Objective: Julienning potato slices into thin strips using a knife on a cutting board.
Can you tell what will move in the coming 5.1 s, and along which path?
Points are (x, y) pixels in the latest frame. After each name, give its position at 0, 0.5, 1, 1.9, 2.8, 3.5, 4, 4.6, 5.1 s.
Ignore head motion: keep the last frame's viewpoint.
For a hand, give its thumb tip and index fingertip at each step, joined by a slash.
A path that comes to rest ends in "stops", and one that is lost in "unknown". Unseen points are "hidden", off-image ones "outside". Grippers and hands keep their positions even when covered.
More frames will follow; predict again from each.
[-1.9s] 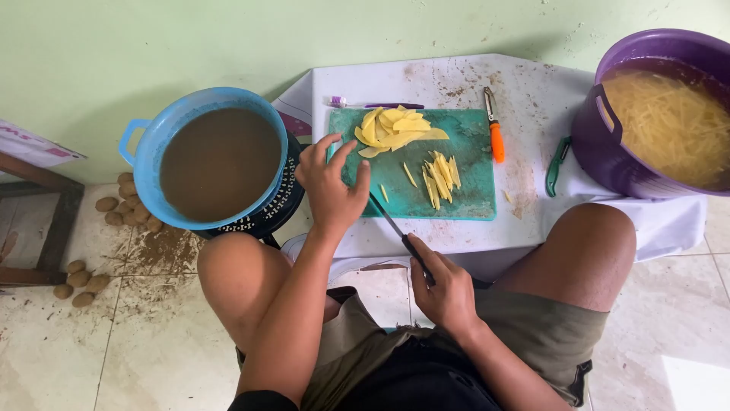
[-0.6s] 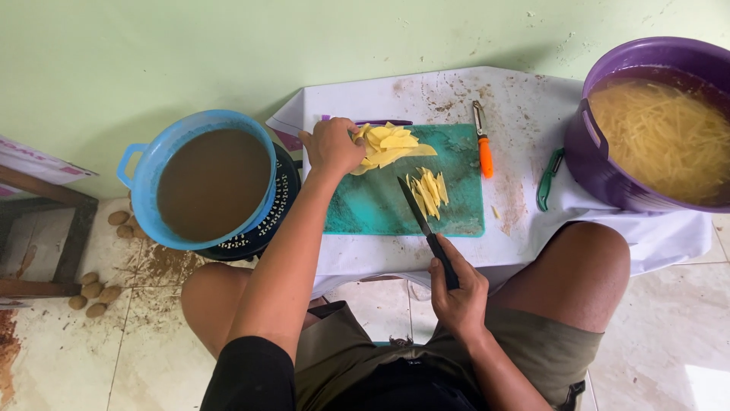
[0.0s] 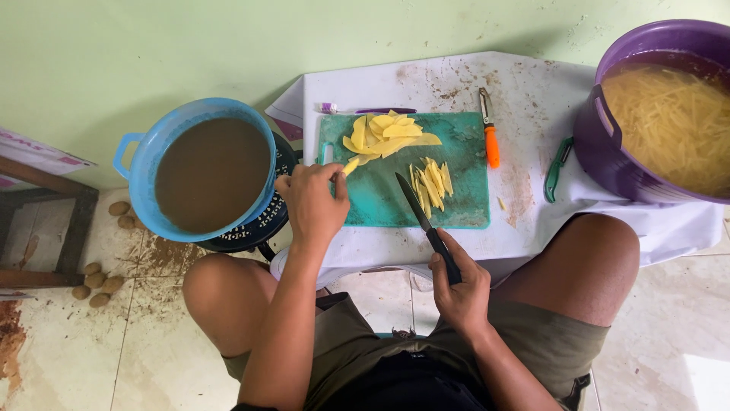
black-handled kitchen knife: (428, 227) (422, 228) (397, 233) (397, 233) (396, 233) (404, 232) (399, 233) (392, 226) (398, 232)
narrow potato slice: (350, 167) (380, 198) (378, 202) (381, 201) (380, 202) (381, 205) stops
left hand: (338, 176)/(341, 169) (381, 216)/(384, 209) (376, 211)/(380, 206) (377, 209)/(377, 207) (377, 211)/(379, 205) (376, 210)/(378, 208) stops
right hand: (439, 256)/(438, 229) (432, 256)/(431, 227) (411, 261)/(403, 231) (412, 266)/(400, 232) (410, 264)/(398, 229) (420, 265)/(409, 231) (412, 266)/(404, 232) (404, 258)/(395, 225) (409, 267)/(402, 231)

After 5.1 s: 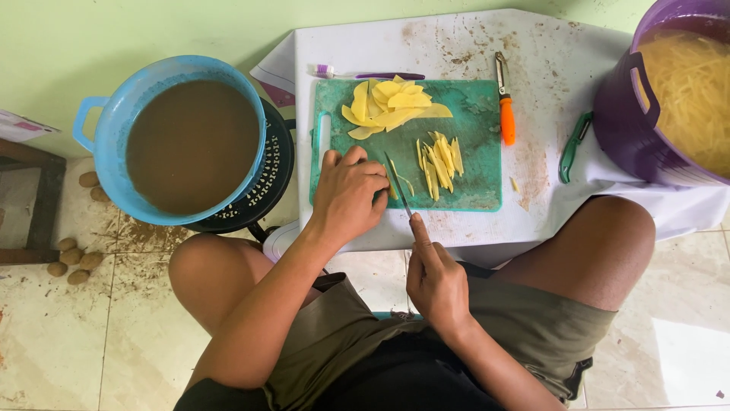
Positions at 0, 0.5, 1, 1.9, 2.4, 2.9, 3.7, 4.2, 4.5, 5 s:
black-handled kitchen knife: (409, 212) (404, 214) (402, 207) (402, 214) (413, 208) (402, 212) (428, 200) (435, 200) (437, 201) (403, 220)
narrow potato slice: (391, 185) (390, 185) (389, 183) (389, 183) (390, 184) (389, 177) (412, 167) (419, 166) (424, 165) hidden
left hand: (384, 189)/(384, 189) (383, 190)/(384, 189) (382, 186)/(383, 189) (383, 188)/(382, 192) (383, 186)/(382, 193) (383, 189)/(383, 191) (384, 186)/(385, 189) (419, 212)/(417, 174) (428, 209)/(434, 172) (360, 190)/(359, 148)
right hand: (420, 249)/(414, 212) (416, 250)/(408, 213) (413, 243)/(406, 206) (414, 252)/(406, 214) (422, 241)/(417, 205) (415, 248)/(406, 210) (444, 233)/(430, 203) (450, 231)/(429, 208) (454, 230)/(435, 208) (418, 251)/(409, 221)

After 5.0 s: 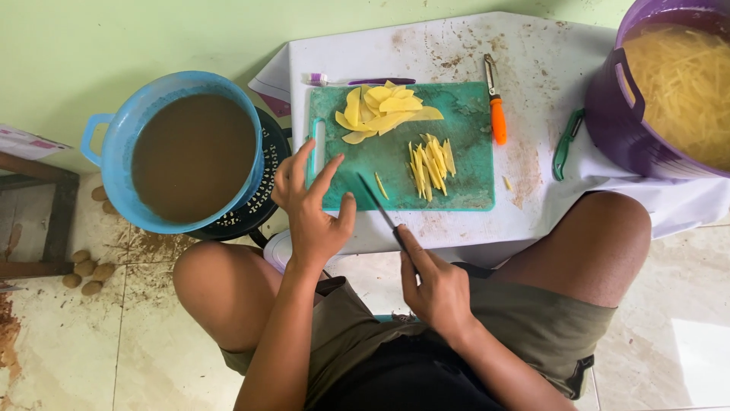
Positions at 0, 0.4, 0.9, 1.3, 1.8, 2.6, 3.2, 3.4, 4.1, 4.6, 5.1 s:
black-handled kitchen knife: (391, 225) (438, 202) (432, 208) (432, 210) (420, 211) (402, 215) (398, 214) (398, 217) (413, 223) (402, 222) (401, 222)
wide potato slice: hidden hidden hidden (352, 106) (372, 187) (385, 190) (384, 194) (383, 196) stops
left hand: (349, 196)/(346, 156) (345, 187)/(343, 165) (358, 116)/(342, 95) (347, 117)/(343, 100) (369, 194)/(363, 183) (376, 193)/(383, 191) (373, 197)/(378, 193) (370, 199)/(378, 194) stops
right hand: (408, 254)/(397, 225) (447, 234)/(446, 203) (440, 241)/(442, 210) (441, 241)/(443, 210) (431, 242)/(431, 210) (416, 241)/(411, 210) (421, 254)/(405, 215) (420, 253)/(405, 217) (436, 260)/(422, 225) (426, 259)/(410, 224) (426, 259)/(408, 223)

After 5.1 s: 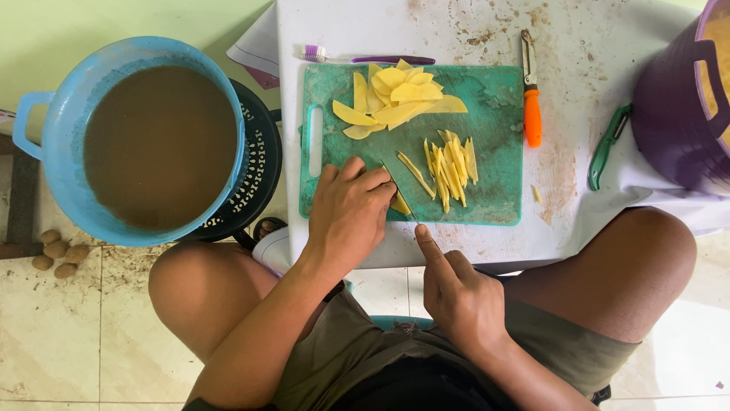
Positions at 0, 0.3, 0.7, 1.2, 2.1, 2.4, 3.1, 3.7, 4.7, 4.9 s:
black-handled kitchen knife: (416, 221) (413, 211) (422, 215) (413, 220) (426, 218) (416, 221) (414, 217) (413, 221) (428, 213) (433, 210)
right hand: (442, 264)/(425, 225) (434, 247)/(415, 212) (445, 254)/(431, 219) (437, 263)/(422, 223) (448, 256)/(434, 221) (439, 262)/(423, 224) (440, 259)/(424, 220) (437, 261)/(420, 224) (449, 248)/(434, 216) (453, 246)/(439, 212)

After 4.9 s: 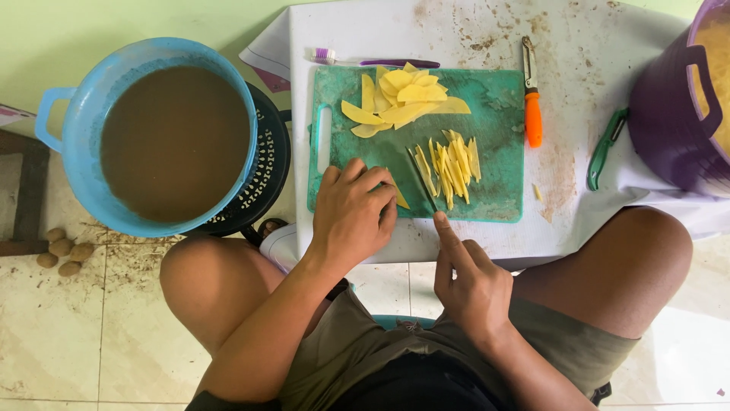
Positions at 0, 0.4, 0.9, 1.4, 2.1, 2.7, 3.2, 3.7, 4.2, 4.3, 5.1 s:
black-handled kitchen knife: (436, 210) (415, 220) (410, 211) (424, 214) (409, 211) (427, 213) (416, 221) (407, 207) (420, 220) (418, 221) (408, 215)
right hand: (455, 246)/(442, 212) (438, 260)/(422, 223) (432, 242)/(407, 212) (442, 246)/(422, 215) (430, 244)/(405, 214) (446, 245)/(427, 215) (439, 258)/(422, 223) (424, 237)/(404, 208) (441, 250)/(420, 221) (437, 251)/(417, 221) (428, 247)/(405, 217)

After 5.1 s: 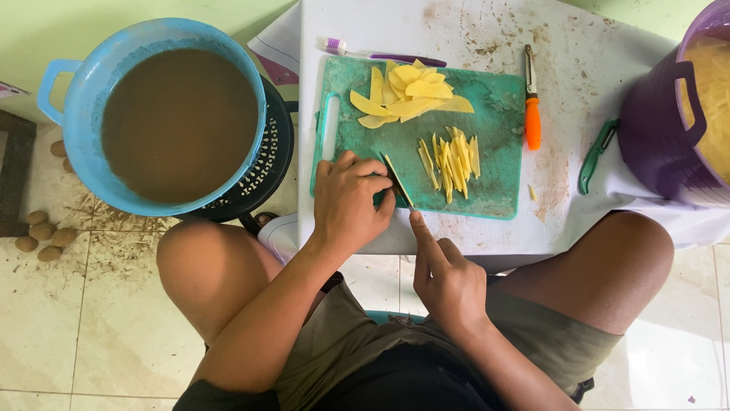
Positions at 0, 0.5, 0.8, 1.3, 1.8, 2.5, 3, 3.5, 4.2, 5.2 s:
black-handled kitchen knife: (412, 209) (411, 206) (426, 231) (432, 232) (471, 206) (466, 198) (463, 203) (459, 203) (470, 204) (454, 197)
wide potato slice: (398, 183) (397, 180) (404, 186) (406, 188) (444, 166) (446, 166) (442, 170) (443, 162) hidden hidden
left hand: (388, 188)/(391, 187) (386, 188)/(390, 186) (389, 187)/(392, 187) (389, 184)/(393, 185) (403, 179)/(406, 169) (450, 218)/(448, 176) (448, 222)/(445, 181) (453, 233)/(451, 177) (419, 195)/(405, 126) (377, 157)/(370, 124)
right hand: (429, 241)/(409, 210) (431, 245)/(419, 209) (446, 269)/(435, 234) (453, 270)/(440, 236) (481, 228)/(483, 207) (476, 217)/(476, 201) (473, 222)/(472, 205) (470, 225)/(467, 210) (478, 239)/(485, 214) (462, 224)/(469, 201)

